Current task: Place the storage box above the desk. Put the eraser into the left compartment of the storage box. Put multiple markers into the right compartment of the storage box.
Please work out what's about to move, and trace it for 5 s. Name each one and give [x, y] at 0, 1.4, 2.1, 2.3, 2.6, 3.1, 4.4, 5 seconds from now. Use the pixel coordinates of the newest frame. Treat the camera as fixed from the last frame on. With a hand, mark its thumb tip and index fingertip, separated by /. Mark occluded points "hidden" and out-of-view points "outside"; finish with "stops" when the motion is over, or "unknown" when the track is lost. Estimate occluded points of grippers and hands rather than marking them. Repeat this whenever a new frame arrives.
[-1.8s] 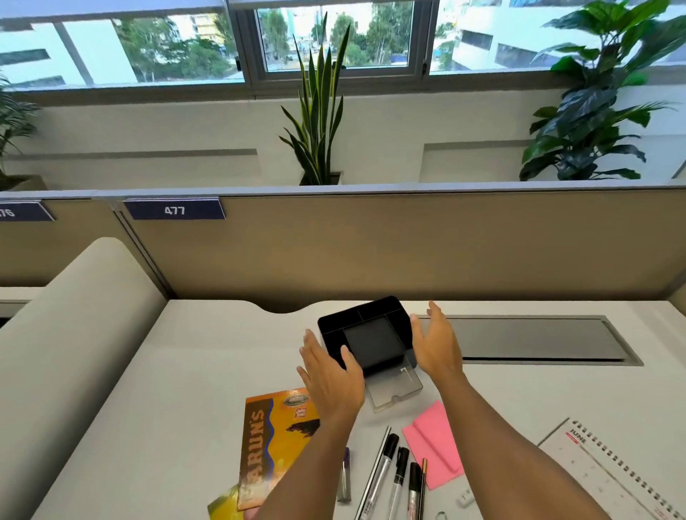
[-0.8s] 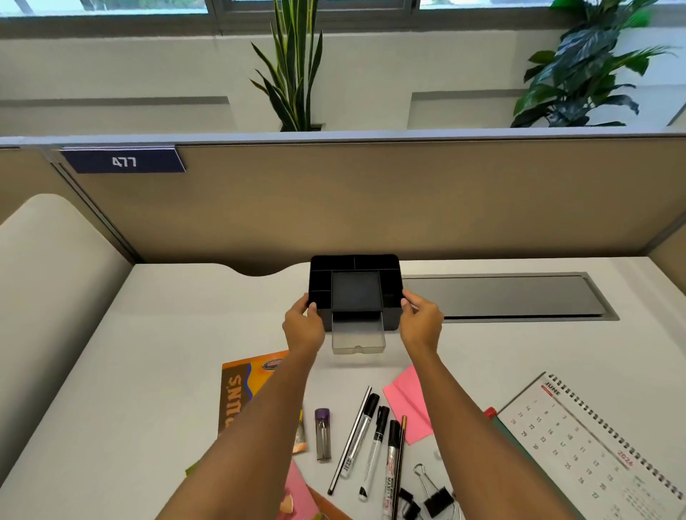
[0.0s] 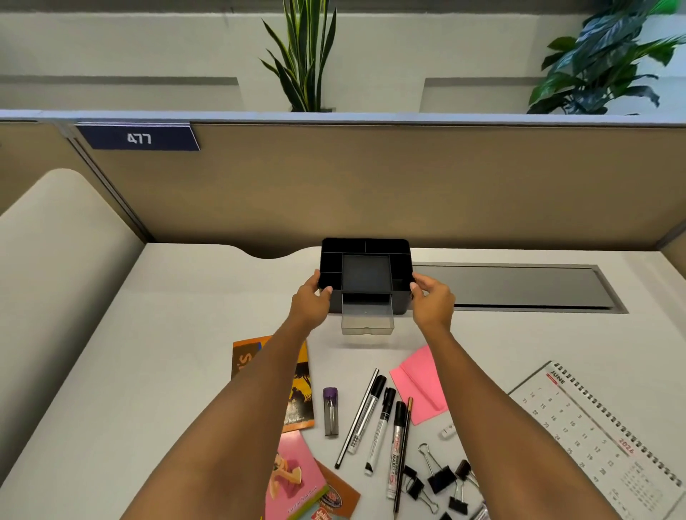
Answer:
eraser with purple cap: [330, 412] [313, 371] [335, 277] [335, 281] [332, 282] [328, 287] stops
white marker with black cap: [367, 413] [367, 413] [367, 413] [367, 413] [367, 413] [367, 413] [433, 294] [415, 282]
slim white marker with black cap: [381, 431] [381, 431] [381, 431] [381, 431] [381, 431] [381, 431] [381, 431] [386, 416]
left hand: [328, 287]/[316, 271] [302, 404]/[279, 368] [304, 406]/[280, 370] [304, 406]/[280, 371] [303, 406]/[279, 371] [305, 407]/[279, 370] [389, 419]/[377, 413] [386, 429]/[372, 427]
right hand: [415, 285]/[416, 276] [307, 381]/[310, 358] [328, 286]/[333, 273] [327, 285]/[333, 276] [332, 282]/[335, 277] [392, 322]/[392, 314] [453, 286]/[466, 278] [417, 286]/[420, 269]

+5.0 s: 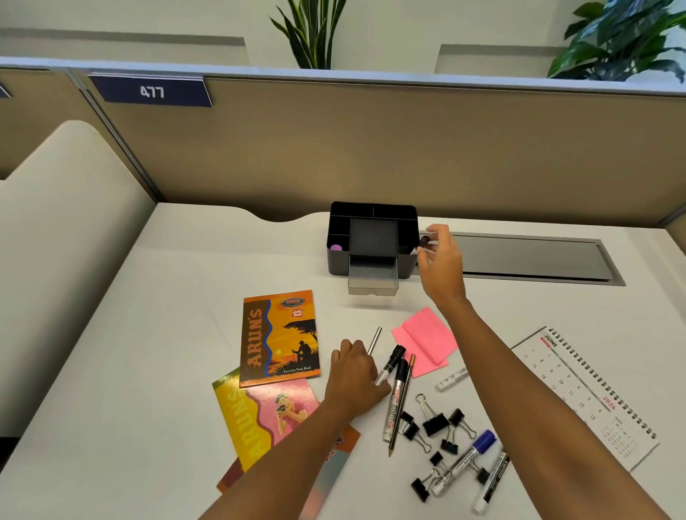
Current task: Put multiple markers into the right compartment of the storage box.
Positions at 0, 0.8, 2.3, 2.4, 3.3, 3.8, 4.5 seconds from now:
white marker with black cap: [421, 246] [402, 233] stops
slim white marker with black cap: [387, 368] [425, 265] [409, 235] stops
thick marker with black cap: [394, 400] [394, 400] [395, 406] [394, 407] [484, 339] [451, 222] [428, 239]
marker with red cap: [454, 378] [454, 378] [454, 378] [454, 378] [485, 379] [483, 359] [434, 324]
left hand: [387, 378]/[373, 377] [386, 340]/[378, 327] [375, 361]/[373, 356] [377, 364]/[375, 359] [451, 385]/[441, 373] [450, 375]/[442, 370] [413, 344]/[407, 341]
right hand: [423, 248]/[427, 233] [434, 253]/[451, 245] [392, 368]/[406, 362] [388, 373]/[403, 363] [496, 313]/[504, 309] [457, 215]/[470, 206] [426, 242]/[430, 237]

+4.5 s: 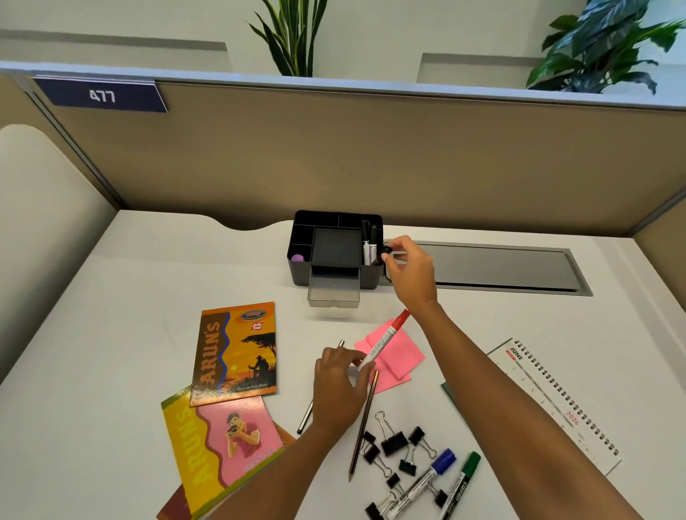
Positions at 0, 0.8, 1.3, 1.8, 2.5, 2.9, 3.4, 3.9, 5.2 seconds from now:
marker with red cap: [382, 342] [394, 258] [377, 245] [367, 246] stops
marker with blue cap: [421, 485] [421, 485] [421, 485] [421, 485] [421, 485] [421, 485] [424, 481] [496, 437] [376, 242]
marker with green cap: [459, 490] [459, 490] [459, 490] [459, 490] [459, 490] [459, 490] [459, 490] [459, 490] [373, 367]
left hand: [371, 360]/[366, 357] [353, 378]/[309, 332] [353, 397]/[308, 337] [354, 397]/[309, 337] [343, 397]/[312, 346] [335, 408]/[313, 359] [331, 406]/[314, 367] [451, 481]/[443, 467] [375, 373]/[368, 374]
right hand: [386, 253]/[391, 248] [405, 240]/[403, 245] [379, 232]/[390, 226] [370, 242]/[374, 232] [456, 367]/[454, 360] [447, 450]/[465, 452] [437, 453]/[452, 452] [513, 426]/[512, 423] [380, 244]/[383, 232]

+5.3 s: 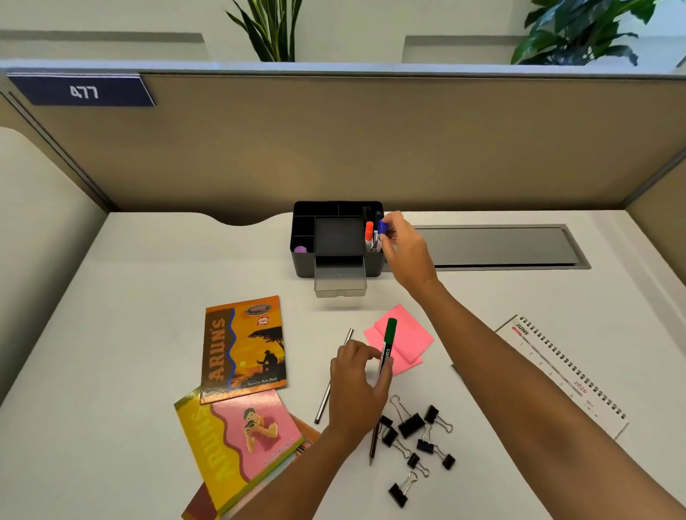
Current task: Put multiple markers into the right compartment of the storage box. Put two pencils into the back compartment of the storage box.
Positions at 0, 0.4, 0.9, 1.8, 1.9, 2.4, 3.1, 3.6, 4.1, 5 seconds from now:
marker with green cap: [386, 352] [369, 333] [370, 301] [372, 237] stops
silver striped pencil: [333, 376] [333, 376] [333, 376] [333, 376] [333, 376] [333, 376] [335, 380] [331, 375] [315, 327] [283, 185]
black and gold pencil: [376, 429] [376, 429] [376, 429] [376, 429] [376, 429] [376, 429] [381, 416] [368, 399] [352, 362] [354, 339]
left hand: [389, 358]/[382, 359] [371, 341]/[366, 342] [366, 342]/[354, 330] [370, 381]/[327, 332] [370, 381]/[328, 332] [356, 390]/[330, 342] [338, 379]/[327, 373] [333, 370]/[329, 377] [318, 329]/[318, 335] [290, 194]/[291, 192]
right hand: [384, 235]/[385, 224] [387, 250]/[385, 243] [377, 273]/[380, 259] [381, 236]/[378, 227] [376, 242]/[377, 225] [384, 329]/[394, 319] [379, 400]/[390, 416] [371, 381]/[372, 391] [359, 347]/[356, 353] [360, 331]/[355, 336]

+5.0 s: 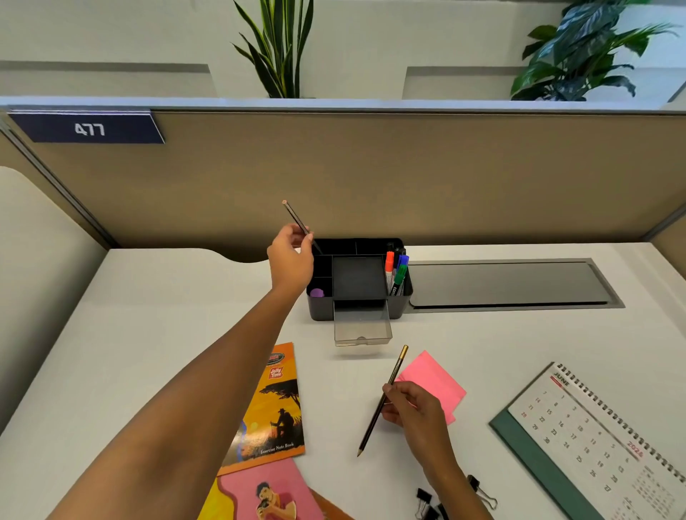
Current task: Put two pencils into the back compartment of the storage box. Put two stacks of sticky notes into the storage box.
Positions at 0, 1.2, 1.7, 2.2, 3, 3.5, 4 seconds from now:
silver striped pencil: [302, 227] [298, 253] stops
black and gold pencil: [383, 400] [361, 361] [354, 296] [322, 229] [309, 245] stops
pink sticky note pad: [435, 381] [435, 381] [435, 381] [435, 381] [435, 381] [430, 378] [447, 312]
left hand: [307, 234]/[308, 232] [367, 392]/[376, 384] [359, 387]/[325, 347] [363, 414]/[310, 348] [363, 419]/[313, 349] [362, 429]/[313, 351] [362, 428]/[313, 350]
right hand: [388, 389]/[383, 395] [364, 376]/[355, 372] [349, 291]/[344, 284] [326, 234]/[320, 229] [409, 315]/[408, 306] [416, 406]/[454, 368] [456, 313]/[459, 305]

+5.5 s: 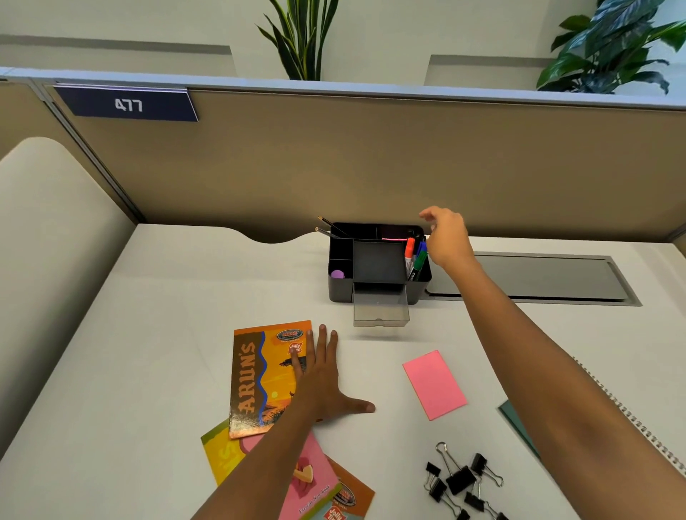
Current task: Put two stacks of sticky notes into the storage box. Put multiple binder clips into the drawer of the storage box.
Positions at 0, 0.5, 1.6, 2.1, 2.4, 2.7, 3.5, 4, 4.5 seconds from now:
pink sticky note pad with yellow edge: [434, 384] [434, 384] [463, 310] [413, 217] [400, 225] [394, 238] stops
bunch of black binder clips: [463, 485] [463, 485] [463, 485] [463, 485] [463, 485] [463, 485] [463, 485] [458, 475] [447, 460]
left hand: [377, 402]/[332, 328] [377, 404]/[332, 330] [378, 404]/[332, 329] [379, 404]/[332, 329] [378, 404]/[331, 329] [377, 403]/[331, 329] [377, 403]/[339, 335] [381, 416]/[356, 366] [417, 480]/[416, 421]
right hand: [443, 238]/[424, 217] [418, 354]/[445, 335] [479, 298]/[481, 290] [429, 210]/[416, 207] [417, 219]/[403, 219] [428, 223]/[410, 217] [448, 366]/[441, 355] [433, 490]/[467, 437] [437, 481]/[453, 458]

